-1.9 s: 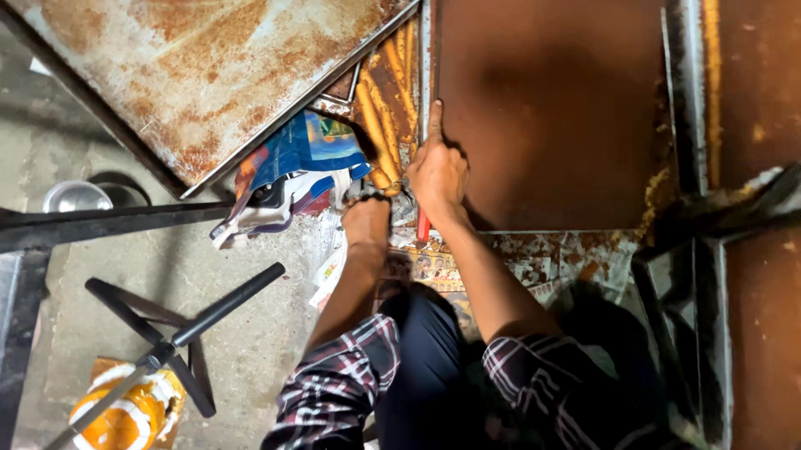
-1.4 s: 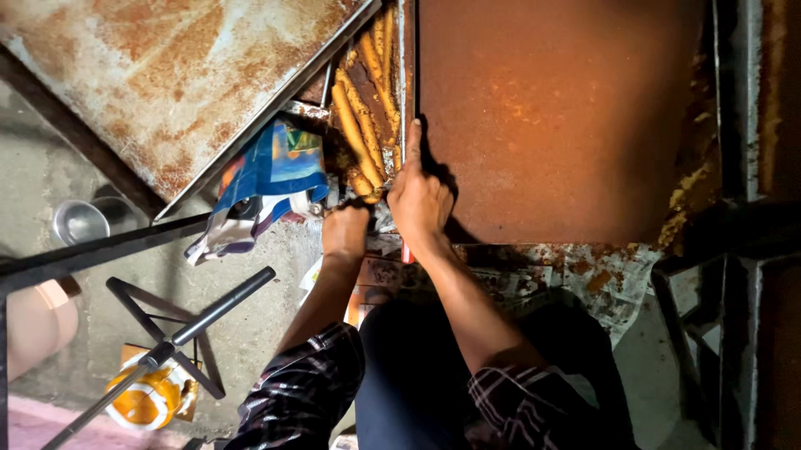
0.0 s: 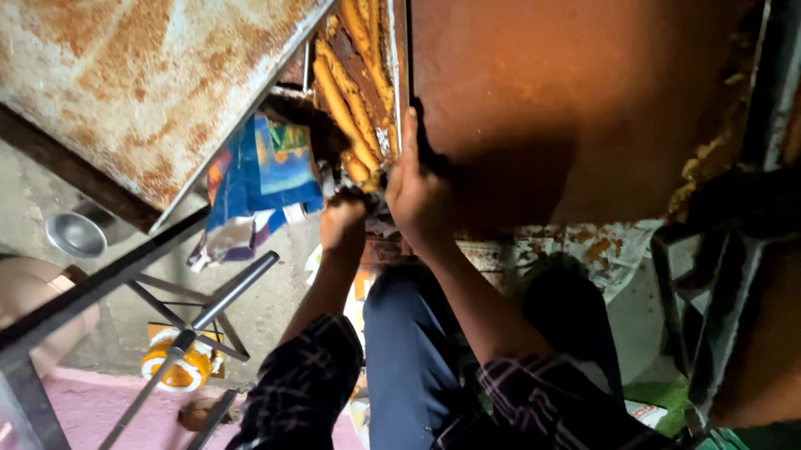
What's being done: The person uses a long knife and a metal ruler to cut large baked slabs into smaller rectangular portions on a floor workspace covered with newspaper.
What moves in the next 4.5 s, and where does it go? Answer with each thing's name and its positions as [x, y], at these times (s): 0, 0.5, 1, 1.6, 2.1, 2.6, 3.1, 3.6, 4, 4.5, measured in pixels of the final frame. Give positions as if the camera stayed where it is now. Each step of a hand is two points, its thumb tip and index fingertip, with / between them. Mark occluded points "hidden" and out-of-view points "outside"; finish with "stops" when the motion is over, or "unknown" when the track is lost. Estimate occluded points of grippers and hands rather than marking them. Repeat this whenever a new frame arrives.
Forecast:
long knife with red handle: [408, 94] [507, 234] [512, 316] [486, 292] [398, 212] [375, 111] [368, 88] [375, 92] [376, 121] [375, 123]
left hand: [356, 211]/[356, 210] [370, 273]/[355, 252] [346, 335]/[329, 312] [343, 297]/[332, 275] [353, 276]/[342, 246] [381, 240]/[378, 196] [377, 237]/[383, 215] [379, 244]/[367, 203] [334, 230]/[337, 206] [333, 230]/[339, 207]
right hand: [402, 163]/[417, 116] [491, 295]/[517, 266] [506, 349]/[518, 323] [479, 325]/[491, 295] [401, 261]/[416, 222] [380, 181]/[387, 136] [379, 167]/[387, 113] [385, 166]/[392, 117] [383, 185]/[390, 137] [371, 199]/[390, 147]

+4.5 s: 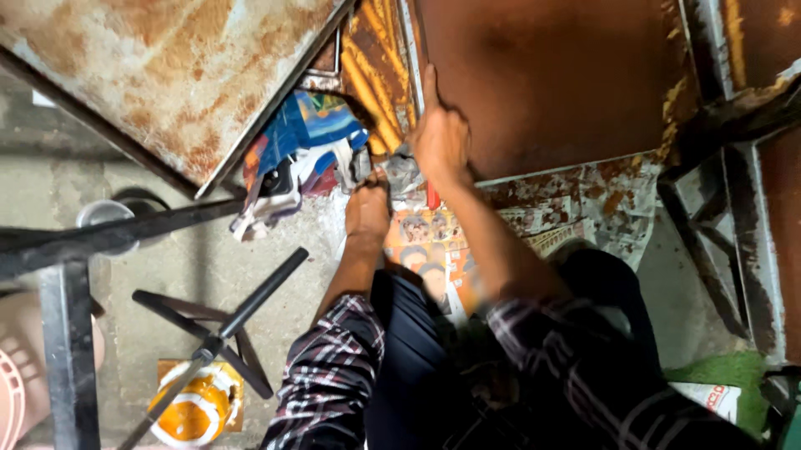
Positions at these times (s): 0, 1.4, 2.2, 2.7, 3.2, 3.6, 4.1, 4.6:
long knife with red handle: [422, 56] [427, 114] [433, 137] [436, 156] [438, 180] [436, 180] [438, 175] [426, 136]
left hand: [376, 195]/[378, 173] [376, 201]/[375, 168] [381, 206]/[376, 171] [376, 192]/[376, 171] [376, 193]/[374, 168] [377, 196]/[374, 172] [376, 194]/[373, 163] [374, 190]/[370, 159]
right hand: [420, 133]/[436, 76] [432, 168]/[441, 125] [436, 189]/[447, 152] [438, 209]/[445, 172] [443, 234]/[449, 199] [442, 238]/[448, 203] [442, 235]/[447, 203] [434, 199]/[440, 157]

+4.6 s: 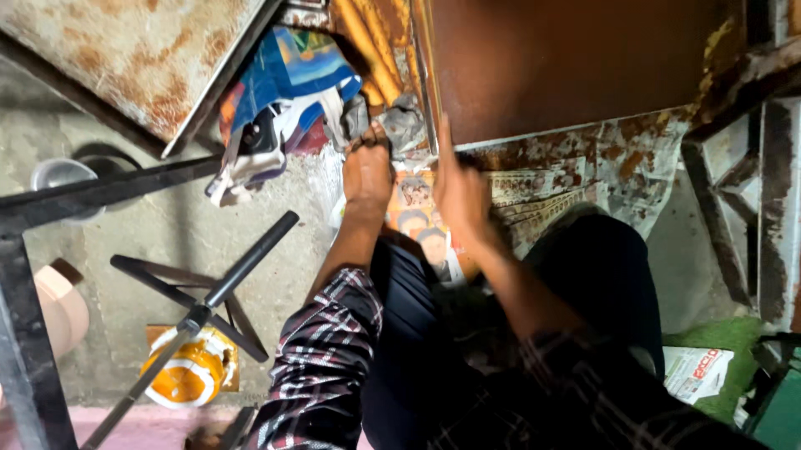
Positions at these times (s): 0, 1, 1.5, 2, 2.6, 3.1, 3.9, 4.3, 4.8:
long knife with red handle: [438, 100] [473, 146] outside [734, 141] [718, 122] [720, 109] [707, 113] stops
square brown baked slab on metal tray: [566, 35] [566, 35] [566, 35] [546, 9] [536, 1] outside outside [603, 6] outside
long thin cake crust strip: [422, 44] [416, 24] [416, 24] [416, 24] [416, 24] [416, 24] hidden hidden hidden
left hand: [380, 159]/[376, 125] [380, 172]/[375, 128] [469, 170]/[443, 125] [490, 154]/[461, 142] [436, 161]/[437, 163] [453, 127]/[415, 141] [403, 98]/[421, 61] outside outside
right hand: [445, 170]/[454, 124] [468, 205]/[487, 170] [708, 191]/[740, 166] [677, 195]/[693, 178] [692, 71]/[671, 85] [694, 88]/[676, 117] [748, 2]/[681, 16] [671, 130]/[644, 104] [582, 139]/[563, 135]

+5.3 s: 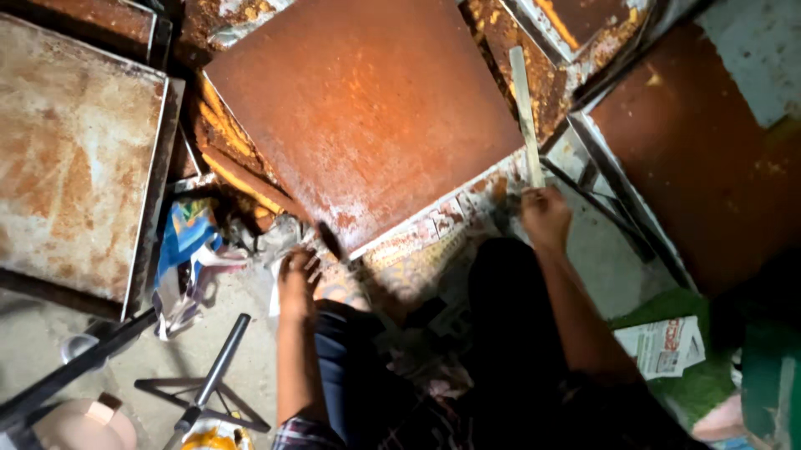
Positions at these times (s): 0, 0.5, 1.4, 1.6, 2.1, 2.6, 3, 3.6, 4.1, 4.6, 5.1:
long knife with red handle: [532, 153] [548, 164] [375, 274] [332, 239] [246, 193] [243, 172] [242, 170] [245, 180] [251, 193] stops
left hand: [300, 246]/[299, 243] [363, 290]/[336, 276] [331, 292]/[324, 276] [330, 269]/[322, 255] [345, 249]/[328, 236] [341, 251]/[319, 222] [309, 273]/[285, 247] [310, 263]/[302, 247] [309, 267]/[297, 246] stops
right hand: [523, 193]/[524, 197] [547, 220]/[568, 195] [404, 310]/[414, 265] [371, 284]/[374, 234] [294, 219]/[281, 181] [291, 200]/[272, 164] [292, 201]/[272, 163] [296, 212]/[278, 172] [307, 228]/[288, 186] [308, 228]/[287, 188] [302, 221]/[282, 183]

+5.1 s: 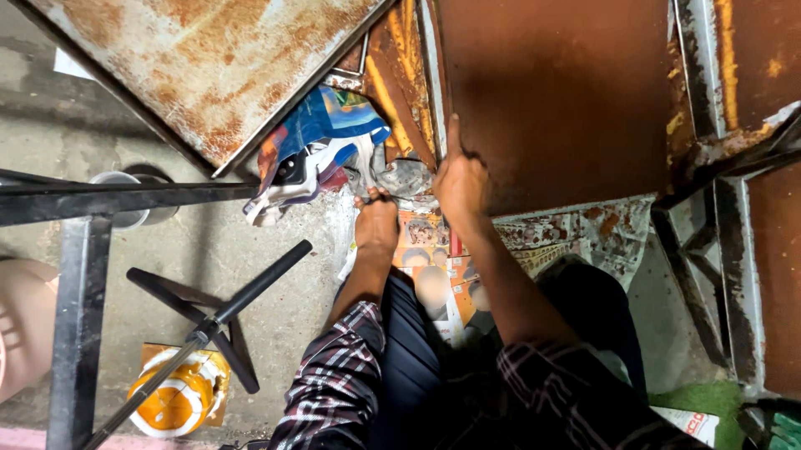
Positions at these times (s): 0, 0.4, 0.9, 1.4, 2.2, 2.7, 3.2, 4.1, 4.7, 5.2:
long knife with red handle: [448, 103] [456, 115] [461, 105] [462, 113] [463, 137] [461, 135] [461, 159] [470, 199] [471, 204] [462, 205]
right hand: [448, 161]/[459, 115] [453, 175]/[466, 129] [457, 168]/[468, 122] [461, 173]/[471, 128] [468, 185]/[475, 144] [462, 186]/[472, 144] [464, 211]/[474, 172] [469, 256]/[481, 219] [468, 265]/[481, 227] [461, 265]/[473, 224]

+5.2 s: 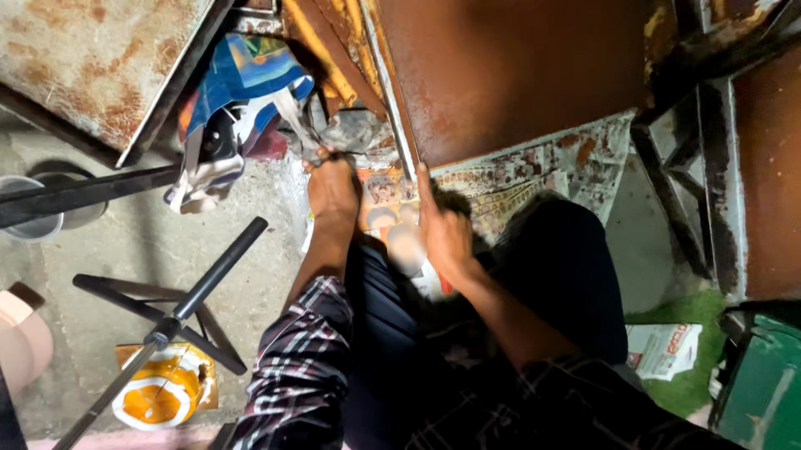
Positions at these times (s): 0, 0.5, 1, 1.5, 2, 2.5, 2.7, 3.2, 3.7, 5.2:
long knife with red handle: [414, 144] [412, 139] [410, 140] [411, 127] [409, 142] [388, 131] [436, 86] [670, 156] [629, 177] [682, 249]
long thin brown crust strip: [392, 69] [392, 69] [392, 69] [392, 69] [375, 57] [355, 67] [359, 66] [359, 66] [359, 66] hidden
left hand: [344, 171]/[334, 149] [340, 168]/[332, 147] [339, 163]/[331, 146] [340, 164]/[332, 144] [340, 165]/[331, 143] [338, 170]/[331, 147] [334, 169]/[325, 144] [379, 167]/[357, 158] [387, 149]/[375, 152] unknown
right hand: [425, 210]/[429, 163] [426, 206]/[429, 161] [424, 202]/[426, 157] [431, 204]/[427, 152] [424, 215]/[425, 172] [408, 199]/[410, 156] [440, 174]/[452, 129] [623, 208]/[658, 176] [603, 224]/[620, 196] [638, 287]/[668, 257]

